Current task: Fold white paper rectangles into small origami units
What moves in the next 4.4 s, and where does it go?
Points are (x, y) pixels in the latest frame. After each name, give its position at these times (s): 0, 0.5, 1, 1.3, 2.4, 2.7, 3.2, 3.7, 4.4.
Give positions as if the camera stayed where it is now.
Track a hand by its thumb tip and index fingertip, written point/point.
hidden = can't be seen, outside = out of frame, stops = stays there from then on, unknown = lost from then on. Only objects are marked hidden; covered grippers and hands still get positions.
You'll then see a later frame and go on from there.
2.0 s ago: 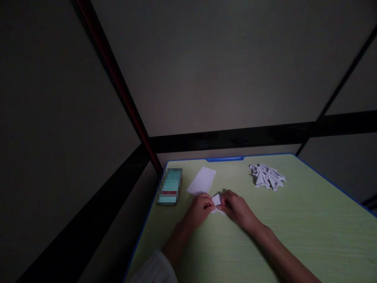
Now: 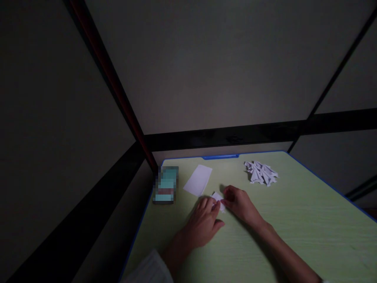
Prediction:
left hand: (225, 226)/(223, 203) (226, 226)/(221, 200) (225, 222)/(222, 200) (223, 220)/(221, 201) (220, 217)/(220, 201) (220, 217)/(220, 199) (220, 219)/(222, 210) (220, 219)/(222, 206) (214, 211)/(220, 203)
right hand: (224, 201)/(224, 198) (224, 201)/(222, 202) (222, 199)/(221, 202) (222, 202)/(220, 207) (221, 205)/(217, 206) (222, 205)/(216, 206) (225, 207)/(217, 202) (229, 209)/(224, 211) (222, 214)/(217, 210)

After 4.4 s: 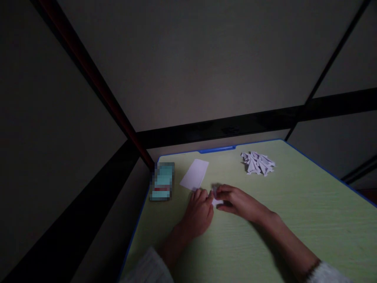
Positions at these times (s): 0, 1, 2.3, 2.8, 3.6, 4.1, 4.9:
left hand: (212, 205)/(217, 196) (213, 202)/(217, 202) (214, 205)/(220, 196) (215, 206)/(221, 199) (216, 207)/(222, 202) (217, 211)/(222, 204) (217, 215)/(223, 209)
right hand: (219, 207)/(214, 204) (222, 200)/(217, 204) (218, 191)/(216, 194) (221, 192)/(219, 196) (221, 191)/(219, 193) (218, 192)/(222, 191) (217, 196)/(221, 193)

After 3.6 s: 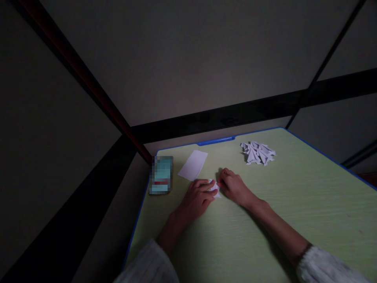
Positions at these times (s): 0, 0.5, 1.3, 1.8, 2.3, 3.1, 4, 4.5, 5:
small white origami unit: (216, 189) (215, 188) (215, 189) (215, 172) (241, 159) hidden hidden hidden hidden
white paper rectangle: (193, 165) (193, 165) (193, 165) (193, 165) (195, 163) (195, 161) (206, 186) (212, 199) (214, 200)
stack of white paper rectangles: hidden hidden hidden hidden hidden (199, 170) (201, 157) stops
left hand: (215, 198)/(222, 192) (217, 202)/(222, 194) (217, 205)/(223, 200) (208, 182)/(206, 174) (196, 178)/(191, 169) (190, 173)/(190, 178) (200, 174)/(199, 171) (204, 183)/(209, 169) (208, 188)/(219, 177)
right hand: (220, 183)/(219, 184) (217, 183)/(221, 182) (217, 187)/(220, 184) (217, 178)/(223, 173) (243, 158)/(248, 158) (205, 189)/(200, 187) (211, 185)/(212, 187) (212, 176)/(215, 181) (212, 178)/(213, 180)

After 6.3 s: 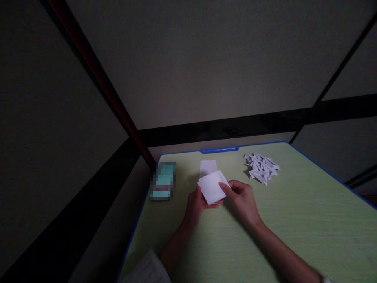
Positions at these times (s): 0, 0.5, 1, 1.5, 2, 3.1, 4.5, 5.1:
left hand: (201, 184)/(215, 188) (214, 189)/(216, 192) (208, 187)/(211, 190) (209, 188)/(211, 191) (214, 192)/(211, 197) (165, 164)/(164, 158) (150, 184)/(149, 178) (205, 184)/(209, 187)
right hand: (220, 184)/(224, 193) (221, 183)/(223, 193) (212, 190)/(220, 180) (214, 190)/(215, 197) (214, 190)/(219, 199) (221, 185)/(223, 193) (220, 187)/(221, 196) (216, 189)/(221, 188)

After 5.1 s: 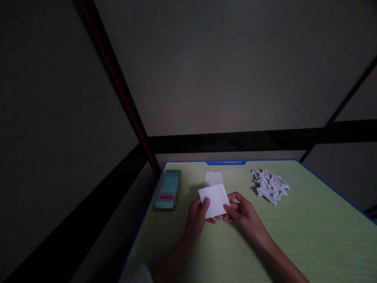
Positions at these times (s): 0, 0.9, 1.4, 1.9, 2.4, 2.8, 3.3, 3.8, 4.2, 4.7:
white paper rectangle: (214, 200) (213, 209) (214, 207) (218, 215) (224, 228) (225, 230) (227, 235) (227, 234) (226, 234) (228, 239)
left hand: (212, 197)/(214, 200) (207, 200)/(207, 206) (207, 203)/(205, 206) (212, 208)/(212, 209) (210, 218)/(222, 199) (206, 224)/(220, 202) (215, 207)/(220, 212) (218, 213)/(222, 225) (218, 213)/(219, 226) (220, 217)/(216, 229)
right hand: (223, 204)/(227, 204) (230, 212)/(224, 214) (225, 204)/(221, 204) (223, 203)/(228, 202) (221, 203)/(222, 213) (224, 199)/(221, 205) (225, 198)/(225, 206) (225, 198)/(224, 206) (220, 202)/(224, 208) (226, 198)/(231, 214)

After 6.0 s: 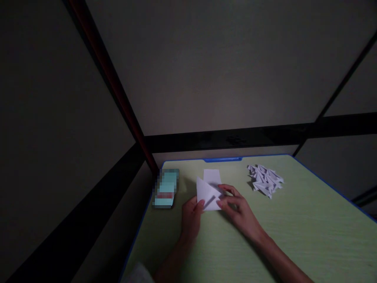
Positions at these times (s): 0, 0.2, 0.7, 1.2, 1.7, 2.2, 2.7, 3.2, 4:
white paper rectangle: (208, 196) (213, 200) (213, 198) (214, 197) (208, 192) (214, 204) (209, 197) (202, 206) (201, 204)
left hand: (207, 199)/(208, 203) (213, 202)/(214, 204) (215, 203)/(217, 212) (213, 202)/(216, 209) (207, 197)/(210, 206) (215, 210)/(215, 221) (215, 204)/(217, 207) (208, 201)/(205, 198) (207, 200)/(203, 196)
right hand: (218, 201)/(217, 209) (218, 198)/(222, 208) (221, 197)/(222, 207) (210, 207)/(206, 212) (244, 181)/(229, 187) (230, 220)/(223, 222) (217, 197)/(221, 207) (217, 215)/(205, 208) (214, 208)/(208, 209)

